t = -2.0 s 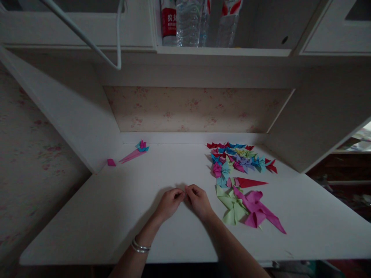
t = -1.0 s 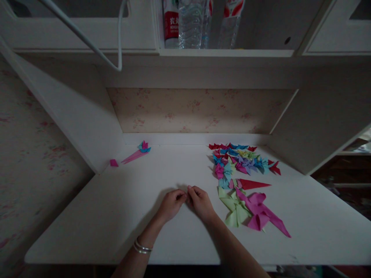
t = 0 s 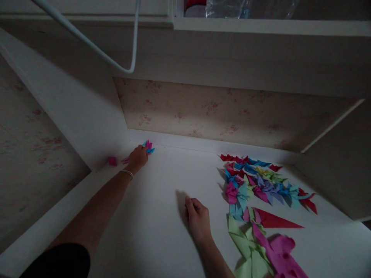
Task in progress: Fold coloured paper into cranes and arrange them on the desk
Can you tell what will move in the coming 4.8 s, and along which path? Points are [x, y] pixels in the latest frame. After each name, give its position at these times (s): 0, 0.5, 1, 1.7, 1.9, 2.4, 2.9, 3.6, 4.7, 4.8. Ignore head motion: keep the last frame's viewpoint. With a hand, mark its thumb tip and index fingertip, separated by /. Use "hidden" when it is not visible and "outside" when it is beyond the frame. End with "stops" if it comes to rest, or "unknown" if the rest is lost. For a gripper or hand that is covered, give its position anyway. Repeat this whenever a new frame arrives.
small blue origami piece: [151, 151] [151, 152] [176, 182] [184, 196] [183, 196] stops
left hand: [148, 153]/[148, 151] [149, 154]/[149, 154] [170, 189]/[171, 189] [177, 198]/[175, 187] [176, 197]/[173, 188] [175, 195]/[175, 190] [176, 196]/[177, 199] stops
right hand: [187, 198]/[186, 212] [188, 198]/[186, 212] [194, 198]/[190, 203] [191, 199]/[188, 199] [190, 200]/[187, 199] [190, 199]/[187, 201] [190, 199]/[188, 200] [189, 200]/[187, 203] stops

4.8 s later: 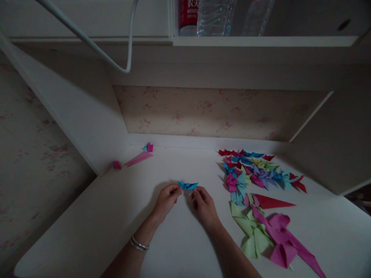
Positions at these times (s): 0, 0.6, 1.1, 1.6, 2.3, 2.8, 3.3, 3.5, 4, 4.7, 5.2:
small blue origami piece: [188, 186] [188, 186] [187, 186] [187, 186] [187, 186] [187, 186] [187, 188] [187, 188] [186, 187] [194, 175] [213, 159]
left hand: [183, 189]/[182, 192] [182, 188]/[182, 190] [182, 188]/[182, 190] [181, 187]/[182, 190] [182, 187]/[182, 185] [180, 185]/[181, 183] [178, 184]/[180, 184] [179, 184]/[179, 186] [178, 184]/[178, 186] [187, 174]/[187, 175] [208, 158]/[209, 159]
right hand: [195, 190]/[193, 194] [195, 190]/[192, 194] [195, 190]/[192, 194] [194, 190]/[191, 194] [193, 190]/[191, 195] [194, 190]/[190, 195] [194, 191]/[190, 195] [194, 191]/[190, 194] [194, 191]/[191, 195] [189, 197]/[185, 200] [189, 199]/[185, 203]

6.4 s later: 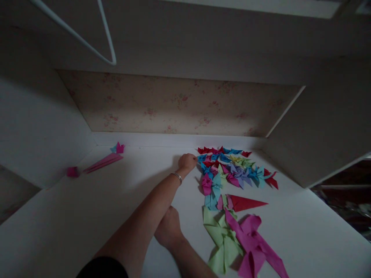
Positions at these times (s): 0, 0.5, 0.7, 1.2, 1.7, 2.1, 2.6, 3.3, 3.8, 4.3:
left hand: [197, 160]/[197, 160] [177, 165]/[177, 171] [155, 183]/[153, 193] [157, 211]/[153, 227] stops
right hand: [153, 216]/[150, 219] [155, 211]/[147, 214] [155, 208]/[148, 211] [156, 208]/[151, 210] [156, 212]/[149, 214] stops

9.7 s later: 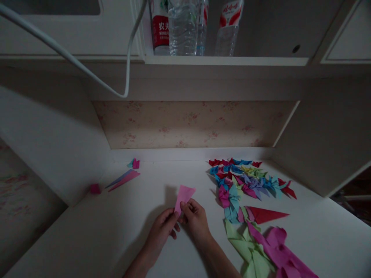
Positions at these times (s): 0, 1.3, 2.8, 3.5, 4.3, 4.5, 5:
long pink folded paper triangle: [183, 200] [178, 199] [178, 200] [206, 226] [275, 215] [273, 214] [270, 214]
left hand: [180, 212]/[182, 217] [179, 211]/[182, 208] [178, 210]/[181, 211] [174, 211]/[179, 211] [178, 216]/[180, 216] [179, 216]/[181, 218] [178, 216]/[181, 220]
right hand: [182, 202]/[181, 207] [180, 202]/[176, 203] [180, 205]/[176, 208] [202, 224]/[196, 220] [290, 219]/[277, 208] [286, 218]/[275, 208] [287, 221]/[276, 212]

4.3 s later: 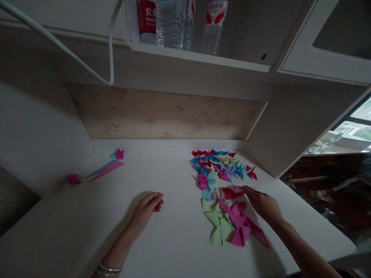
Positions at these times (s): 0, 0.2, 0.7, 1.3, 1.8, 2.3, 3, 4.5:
long pink folded paper triangle: [239, 191] [238, 190] [236, 191] [237, 195] [232, 195] stops
right hand: [250, 194]/[242, 187] [247, 194]/[241, 187] [248, 196]/[242, 190] [249, 199]/[239, 195] [233, 195]/[233, 196] [157, 193]/[156, 206] [157, 196]/[155, 209] [158, 196]/[154, 209]

